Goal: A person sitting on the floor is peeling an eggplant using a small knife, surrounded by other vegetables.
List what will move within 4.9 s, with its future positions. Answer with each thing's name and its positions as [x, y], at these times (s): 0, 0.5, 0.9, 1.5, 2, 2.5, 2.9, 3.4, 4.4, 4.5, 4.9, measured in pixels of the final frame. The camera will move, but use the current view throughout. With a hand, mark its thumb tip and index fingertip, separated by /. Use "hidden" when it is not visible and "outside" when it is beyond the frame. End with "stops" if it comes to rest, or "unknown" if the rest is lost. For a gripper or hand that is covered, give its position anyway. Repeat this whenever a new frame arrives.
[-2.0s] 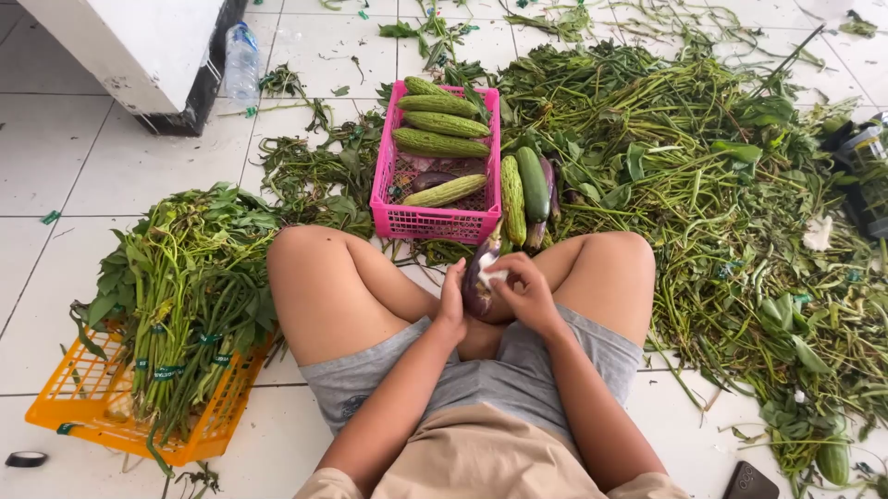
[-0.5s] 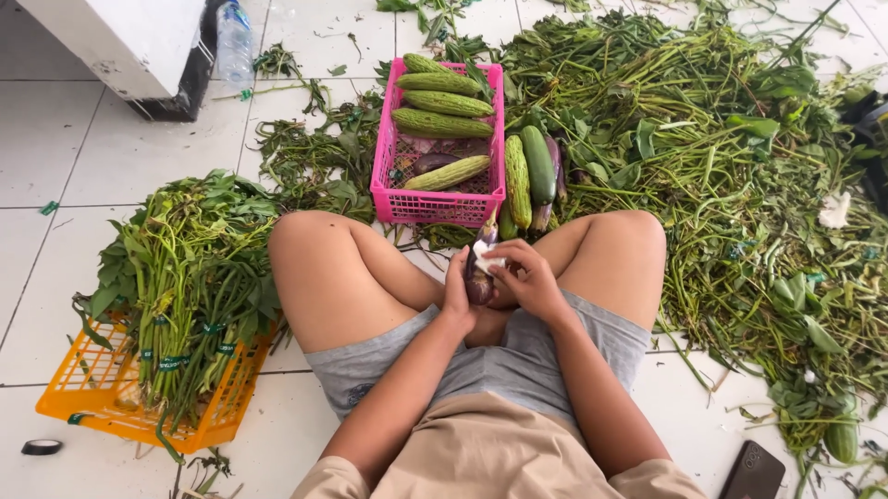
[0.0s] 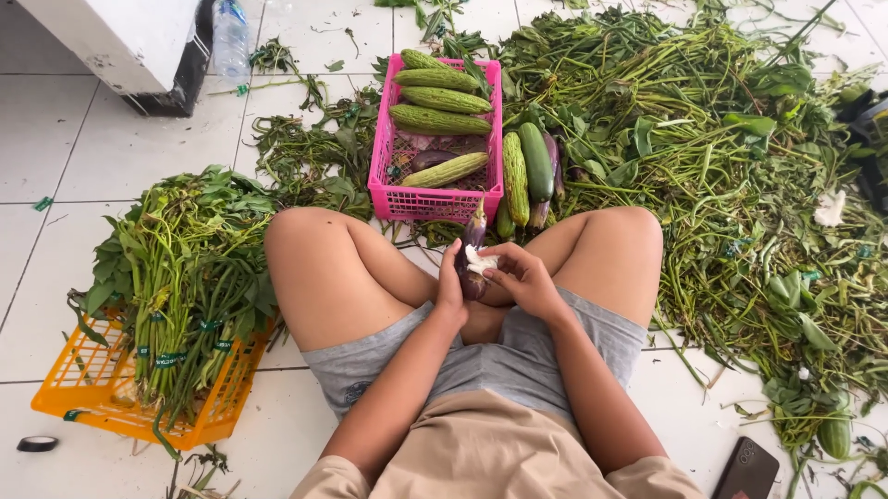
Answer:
small purple eggplant: [470, 258] [480, 268] [481, 270] [485, 271] [483, 270] [479, 266] [471, 256] [471, 252] [482, 266] [475, 258] [488, 267]
crumpled white tissue: [479, 261] [494, 249] [493, 248] [498, 245] [496, 244] [488, 254] [480, 267] [482, 266] [491, 250] [484, 260] [505, 239]
left hand: [457, 238]/[470, 249] [470, 242]/[483, 256] [475, 242]/[487, 257] [481, 244]/[487, 258] [476, 242]/[488, 256] [460, 239]/[481, 252] [444, 240]/[463, 246] [454, 251]/[462, 251] [472, 255]/[483, 256] [462, 252]/[470, 252] [479, 250]/[488, 264]
right hand: [483, 273]/[482, 254] [492, 259]/[495, 247] [490, 260]/[493, 247] [496, 256]/[497, 242] [495, 259]/[496, 243] [489, 269]/[489, 251] [486, 279]/[481, 266] [487, 280]/[484, 267] [495, 264]/[491, 248] [488, 273]/[483, 259] [506, 253]/[504, 238]

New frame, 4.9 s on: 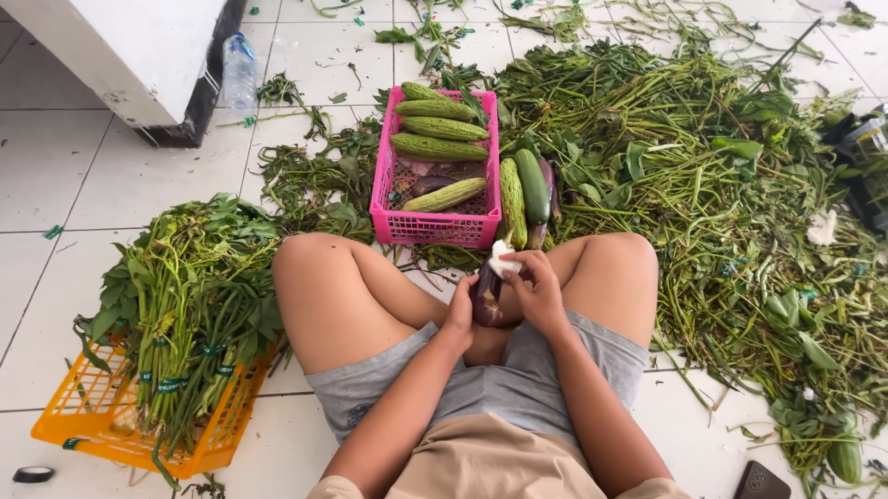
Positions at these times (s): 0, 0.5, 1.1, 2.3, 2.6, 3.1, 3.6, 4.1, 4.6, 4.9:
crumpled white tissue: [504, 258] [506, 254] [500, 259] [477, 277] [513, 249] [506, 254] [489, 266] [483, 273] [480, 277] [507, 256]
left hand: [479, 269]/[488, 282] [477, 270]/[485, 285] [477, 269]/[488, 282] [458, 267]/[470, 274] [477, 270]/[489, 288] [478, 267]/[488, 283] [466, 264]/[478, 279] [462, 267]/[474, 276] [461, 270]/[472, 277] [478, 269]/[488, 284]
right hand: [505, 271]/[502, 257] [505, 267]/[505, 253] [502, 271]/[499, 259] [480, 290]/[477, 278] [511, 260]/[512, 247] [503, 266]/[505, 252] [490, 281]/[487, 268] [484, 287]/[482, 273] [486, 290]/[478, 278] [505, 270]/[504, 256]

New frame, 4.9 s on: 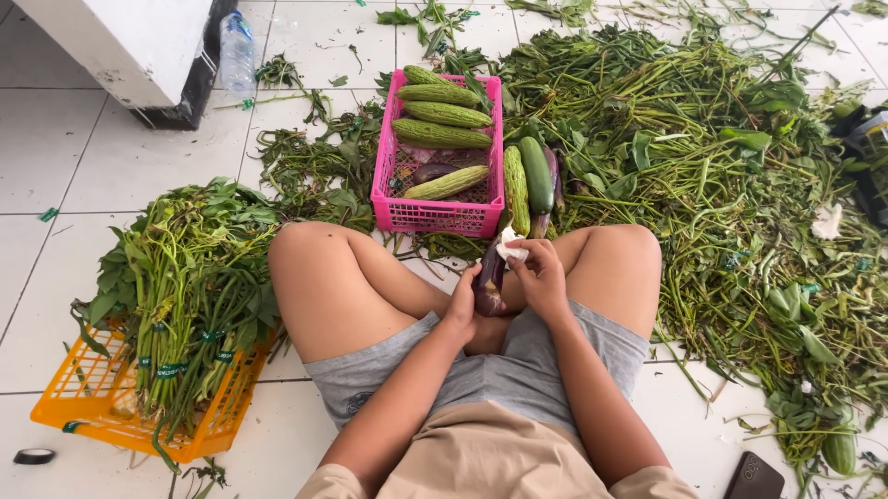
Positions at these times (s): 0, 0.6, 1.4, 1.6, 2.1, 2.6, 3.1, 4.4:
small purple eggplant: [491, 274] [494, 276] [481, 271] [485, 278] [479, 268] [471, 262] [492, 271] [464, 255]
crumpled white tissue: [511, 245] [514, 241] [489, 265] [499, 252] [485, 263] [492, 259] [512, 243] [489, 262]
left hand: [480, 258]/[490, 274] [484, 258]/[494, 274] [467, 254]/[476, 264] [477, 254]/[484, 265] [469, 253]/[475, 257] [458, 248]/[474, 256] [479, 249]/[493, 264] [447, 250]/[459, 246]
right hand: [508, 259]/[507, 246] [515, 253]/[513, 240] [489, 278]/[485, 266] [499, 263]/[496, 251] [487, 273]/[482, 261] [491, 273]/[489, 261] [513, 255]/[513, 243] [488, 272]/[485, 259]

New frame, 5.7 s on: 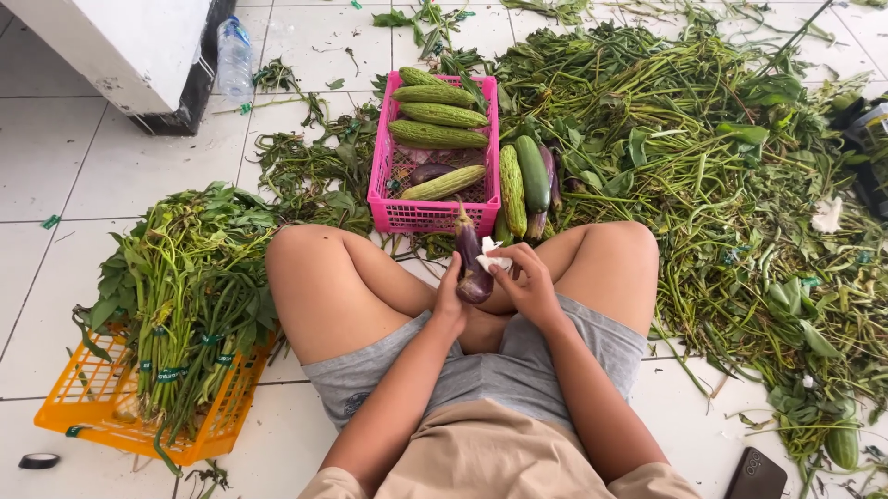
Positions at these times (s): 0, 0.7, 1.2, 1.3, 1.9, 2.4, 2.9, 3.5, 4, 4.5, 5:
small purple eggplant: [470, 261] [458, 257] [479, 265] [484, 268] [466, 259] [484, 269] [478, 264] [500, 279] [456, 256] [494, 275] [453, 255]
crumpled white tissue: [493, 255] [486, 269] [495, 254] [499, 250] [490, 264] [498, 252] [495, 255] [515, 240] [483, 274] [511, 245] [483, 274]
left hand: [453, 253]/[467, 251] [443, 251]/[459, 254] [461, 255]/[476, 260] [468, 256]/[481, 263] [452, 249]/[467, 252] [467, 254]/[484, 260] [460, 249]/[478, 257] [487, 259]/[498, 266] [441, 248]/[454, 247] [478, 260]/[492, 267] [437, 250]/[451, 247]
right hand: [492, 266]/[488, 255] [486, 280]/[484, 265] [495, 267]/[492, 250] [500, 262]/[498, 245] [490, 276]/[487, 259] [499, 264]/[497, 247] [498, 268]/[495, 251] [516, 251]/[514, 232] [483, 285]/[479, 269] [511, 257]/[510, 237] [484, 285]/[480, 271]

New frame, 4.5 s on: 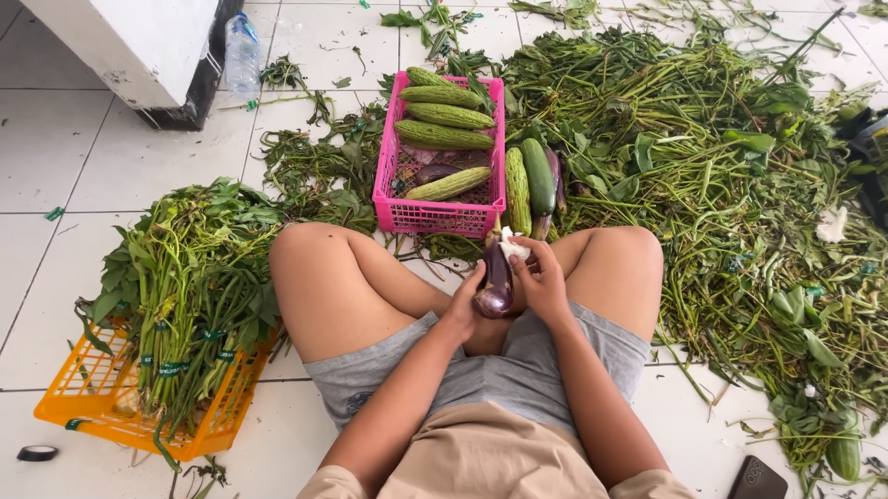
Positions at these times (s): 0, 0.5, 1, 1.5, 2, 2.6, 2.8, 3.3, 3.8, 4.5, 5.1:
small purple eggplant: [495, 276] [455, 255] [492, 268] [458, 256] [489, 270] [461, 256] [465, 257] [473, 264] [484, 268] [456, 250] [493, 273]
crumpled white tissue: [513, 245] [486, 274] [511, 246] [480, 275] [506, 249] [481, 281] [481, 283] [497, 262] [506, 255] [480, 276] [509, 241]
left hand: [480, 260]/[494, 268] [439, 250]/[453, 247] [475, 253]/[490, 263] [443, 253]/[459, 254] [471, 258]/[487, 262] [446, 252]/[460, 248] [449, 253]/[462, 249] [454, 250]/[475, 259] [467, 252]/[485, 261] [441, 247]/[455, 244] [478, 255]/[494, 269]
right hand: [513, 257]/[512, 237] [486, 286]/[482, 271] [511, 258]/[509, 240] [478, 289]/[474, 273] [505, 259]/[509, 236] [477, 293]/[480, 279] [474, 296]/[480, 282] [496, 271]/[497, 261] [504, 266]/[508, 254] [481, 284]/[481, 275] [510, 253]/[512, 240]

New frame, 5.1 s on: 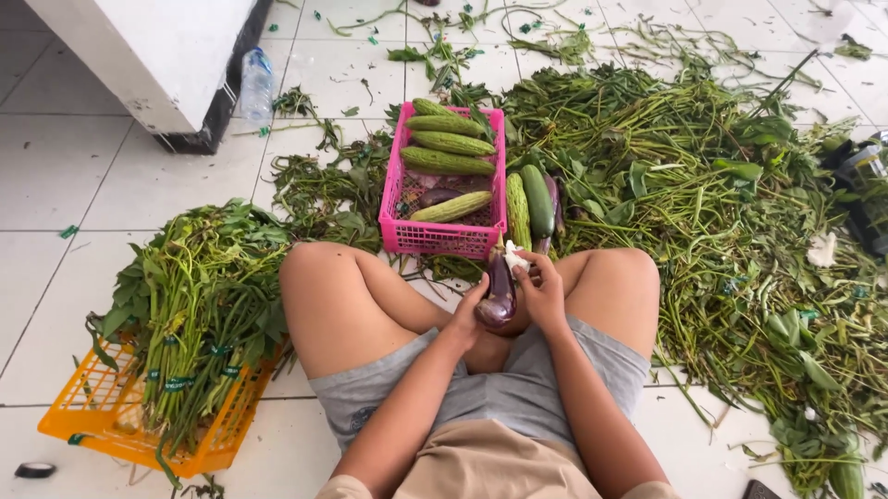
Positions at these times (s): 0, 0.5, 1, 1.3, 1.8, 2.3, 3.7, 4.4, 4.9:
small purple eggplant: [499, 288] [458, 271] [478, 276] [498, 288] [462, 273] [458, 273] [482, 276] [479, 281] [467, 271]
crumpled white tissue: [515, 258] [486, 285] [498, 271] [515, 252] [487, 291] [484, 288] [498, 266] [490, 256] [479, 276]
left hand: [485, 270]/[500, 284] [443, 265]/[457, 268] [462, 267]/[478, 275] [486, 271]/[499, 285] [446, 266]/[462, 271] [442, 267]/[459, 271] [467, 261]/[473, 263] [463, 265]/[471, 276] [454, 262]/[461, 272]
right hand: [515, 269]/[517, 257] [485, 298]/[483, 285] [497, 282]/[495, 270] [515, 262]/[515, 246] [488, 304]/[484, 288] [484, 299]/[480, 285] [499, 278]/[495, 263] [493, 268]/[487, 256] [482, 289]/[476, 276]

